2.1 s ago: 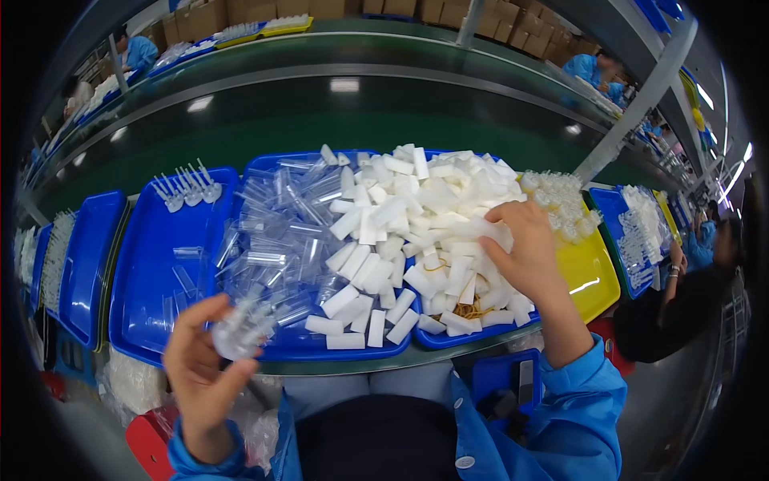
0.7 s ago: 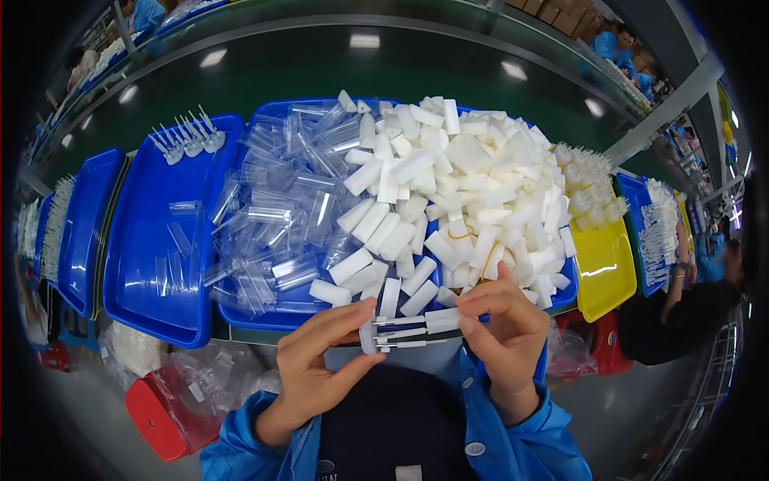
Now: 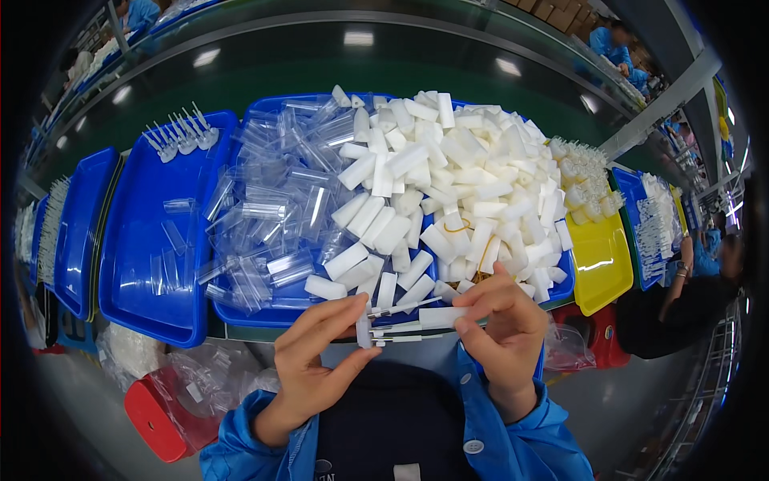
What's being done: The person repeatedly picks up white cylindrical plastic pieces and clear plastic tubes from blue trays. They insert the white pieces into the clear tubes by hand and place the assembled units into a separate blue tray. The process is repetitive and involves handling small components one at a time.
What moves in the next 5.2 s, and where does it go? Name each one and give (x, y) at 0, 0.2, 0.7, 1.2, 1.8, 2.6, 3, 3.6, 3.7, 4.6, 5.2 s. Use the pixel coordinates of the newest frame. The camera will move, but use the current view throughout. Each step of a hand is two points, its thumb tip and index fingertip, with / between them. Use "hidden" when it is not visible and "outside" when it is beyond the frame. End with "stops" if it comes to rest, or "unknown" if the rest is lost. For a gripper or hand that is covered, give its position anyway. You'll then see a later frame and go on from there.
white plastic base with thin prongs: (380, 328) (379, 328) (387, 333) (368, 326) (360, 317) (353, 316) (354, 315) (354, 316) (354, 316) (363, 317) (377, 331)
white cylindrical piece: (442, 317) (438, 318) (410, 330) (380, 324) (374, 322) (367, 318) (372, 322) (373, 323) (371, 323) (381, 326) (389, 340)
white cylindrical piece: hidden hidden hidden hidden hidden (440, 240) (429, 279) (433, 287) (434, 287) (420, 303) (388, 325)
yellow rubber band: (455, 224) (455, 224) (455, 224) (455, 224) (504, 228) (404, 207) stops
left hand: (375, 348)/(364, 300) (374, 348)/(363, 300) (384, 352)/(374, 305) (365, 346)/(347, 301) (354, 343)/(338, 292) (348, 343)/(327, 297) (350, 342)/(327, 291) (351, 342)/(328, 291) (350, 342)/(327, 291) (359, 341)/(343, 290) (377, 352)/(363, 300)
right hand: (460, 326)/(464, 317) (458, 326)/(458, 319) (435, 339)/(426, 321) (464, 267)/(472, 241) (515, 232)/(512, 226) (442, 247)/(432, 214) (439, 290)/(442, 274) (451, 298)/(452, 286) (451, 295)/(453, 281) (437, 315)/(437, 300) (411, 336)/(411, 330)

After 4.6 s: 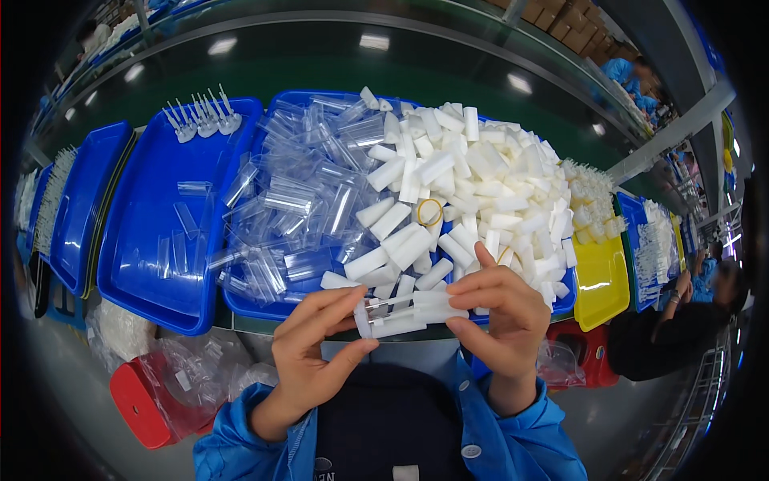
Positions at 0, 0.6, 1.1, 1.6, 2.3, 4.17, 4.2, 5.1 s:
white plastic base with thin prongs: (380, 316) (393, 331) (363, 320) (367, 320) (383, 323) (346, 312) (346, 312) (373, 328)
white cylindrical piece: (396, 326) (404, 340) (378, 334) (381, 331) hidden hidden hidden hidden
white cylindrical piece: (439, 305) (406, 325) (376, 320) hidden hidden hidden hidden hidden
white cylindrical piece: (411, 248) (411, 248) (405, 243) (442, 287) (423, 317) (362, 317) (363, 317) hidden
white cylindrical piece: hidden hidden hidden hidden hidden (434, 246) (437, 251) (382, 318)
left hand: (372, 340)/(362, 289) (390, 352)/(382, 299) (357, 346)/(342, 293) (360, 340)/(348, 294) (377, 347)/(362, 306) (345, 339)/(323, 290) (345, 339)/(323, 290) (374, 348)/(361, 296)
right hand: (453, 318)/(456, 304) (427, 337)/(429, 331) (429, 254)/(417, 235) (450, 296)/(454, 282) (434, 324)/(440, 312) (433, 258)/(434, 249) (437, 264)/(439, 255) (391, 340)/(386, 335)

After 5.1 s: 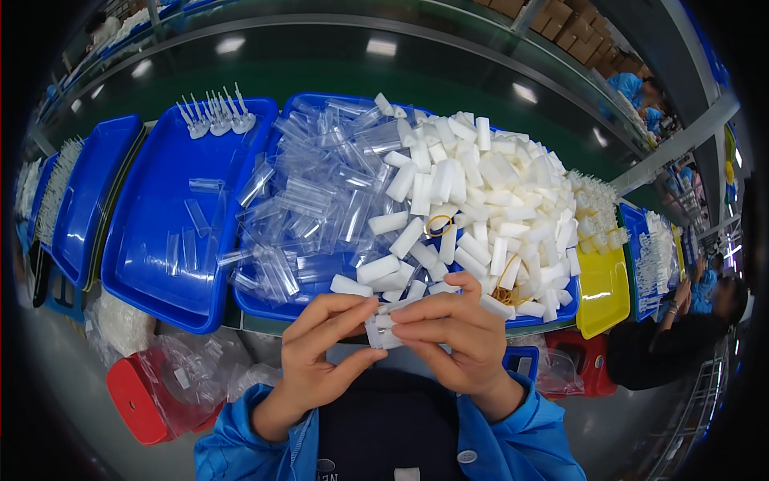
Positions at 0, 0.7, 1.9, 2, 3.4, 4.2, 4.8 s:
white plastic base with thin prongs: (384, 331) (374, 316) (386, 325) (386, 325) (321, 305) (354, 312) (357, 310)
white cylindrical piece: (394, 321) (381, 300) (395, 307) (397, 307) hidden hidden hidden
white cylindrical piece: hidden (525, 217) (435, 316) (430, 317) (324, 306) (357, 311) (360, 309)
clear plastic tube: hidden hidden hidden hidden (428, 258) (433, 293) (426, 301)
left hand: (383, 351)/(374, 299) (368, 344)/(353, 292) (381, 351)/(372, 305) (383, 352)/(374, 305) (323, 330)/(311, 290) (356, 336)/(350, 294) (359, 333)/(356, 293)
right hand: (402, 343)/(398, 337) (525, 222)/(526, 211) (438, 324)/(437, 301) (435, 326)/(434, 304) (427, 284)/(414, 241) (461, 309)/(455, 274) (443, 313)/(446, 283)

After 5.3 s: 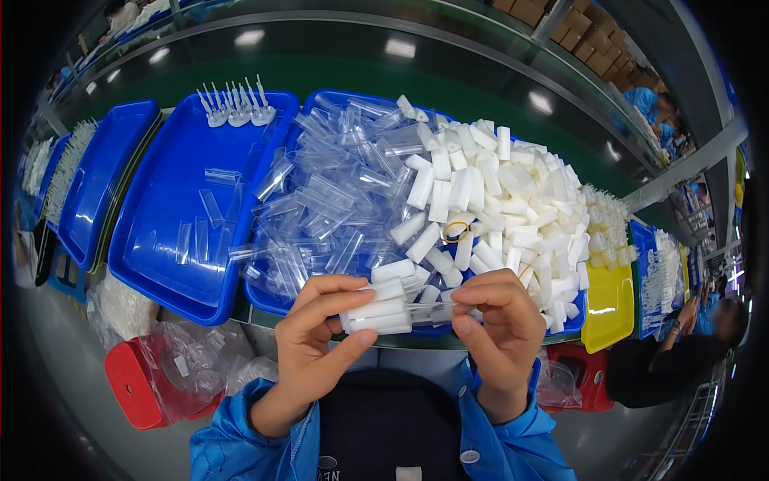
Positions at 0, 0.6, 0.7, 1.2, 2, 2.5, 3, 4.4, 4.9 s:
white plastic base with thin prongs: (373, 311) (378, 312) (377, 310) (382, 305) (247, 268) (265, 273) (349, 302) (370, 315) (381, 309)
clear plastic tube: (435, 311) (429, 310) (424, 310) (419, 279) (240, 277) (257, 281) (356, 311) hidden hidden
clear plastic tube: hidden hidden hidden hidden hidden hidden (450, 280) (425, 304) (415, 281)
left hand: (373, 334)/(372, 296) (380, 340)/(379, 306) (380, 337)/(380, 304) (381, 329)/(360, 283) (265, 298)/(221, 251) (250, 303)/(236, 253) (349, 332)/(334, 281) (367, 342)/(380, 312) (382, 336)/(371, 294)
right hand: (454, 321)/(460, 296) (452, 313)/(456, 294) (447, 309)/(450, 288) (362, 329)/(448, 255) (379, 293)/(381, 263) (376, 255)/(358, 233) (462, 287)/(463, 260) (441, 313)/(441, 290) (362, 331)/(437, 251)

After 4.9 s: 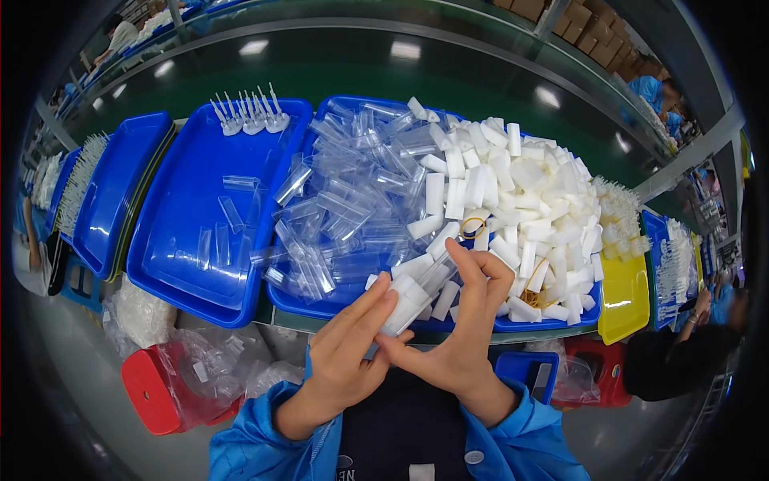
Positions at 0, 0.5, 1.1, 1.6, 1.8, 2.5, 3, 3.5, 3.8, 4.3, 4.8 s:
white plastic base with thin prongs: (401, 305) (393, 306) (376, 300) (358, 300) (293, 289) (264, 284) (275, 283) (368, 305) (387, 313) (385, 306) (402, 313)
clear plastic tube: (434, 277) (399, 305) (374, 298) (356, 297) (290, 289) hidden hidden hidden hidden hidden hidden
clear plastic tube: hidden hidden hidden hidden hidden hidden (382, 267) (461, 285) (470, 291) (460, 292) (475, 287)
left hand: (403, 333)/(392, 291) (404, 333)/(383, 289) (343, 321)/(352, 279) (333, 324)/(334, 280) (262, 323)/(266, 271) (234, 309)/(235, 264) (266, 310)/(253, 267) (370, 339)/(359, 294) (388, 344)/(382, 301) (390, 338)/(372, 283) (402, 345)/(390, 292)
right hand: (384, 329)/(454, 247) (378, 334)/(409, 270) (366, 336)/(402, 261) (349, 329)/(375, 256) (343, 318)/(354, 255) (339, 287)/(342, 269) (397, 291)/(401, 262) (493, 291)/(487, 266) (503, 285)/(495, 271) (487, 285)/(483, 274) (503, 278)/(499, 270)

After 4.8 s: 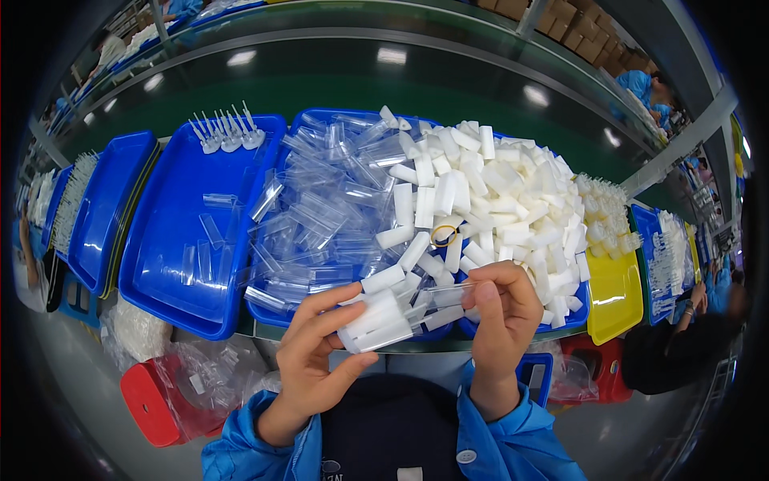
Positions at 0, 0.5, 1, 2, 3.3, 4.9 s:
white plastic base with thin prongs: (374, 323) (375, 322) (379, 323) (378, 309) (199, 285) (358, 320)
clear plastic tube: (447, 296) (437, 305) (430, 314) (410, 276) hidden hidden
clear plastic tube: hidden hidden hidden hidden (268, 299) (411, 307)
left hand: (376, 354)/(360, 303) (375, 354)/(362, 309) (380, 352)/(372, 313) (385, 334)/(361, 298) (188, 313)/(170, 274) (358, 349)/(344, 300)
right hand: (476, 286)/(472, 277) (463, 295)/(463, 289) (459, 299)/(457, 295) (362, 337)/(433, 260) (283, 317)/(282, 293) (436, 310)/(441, 283)

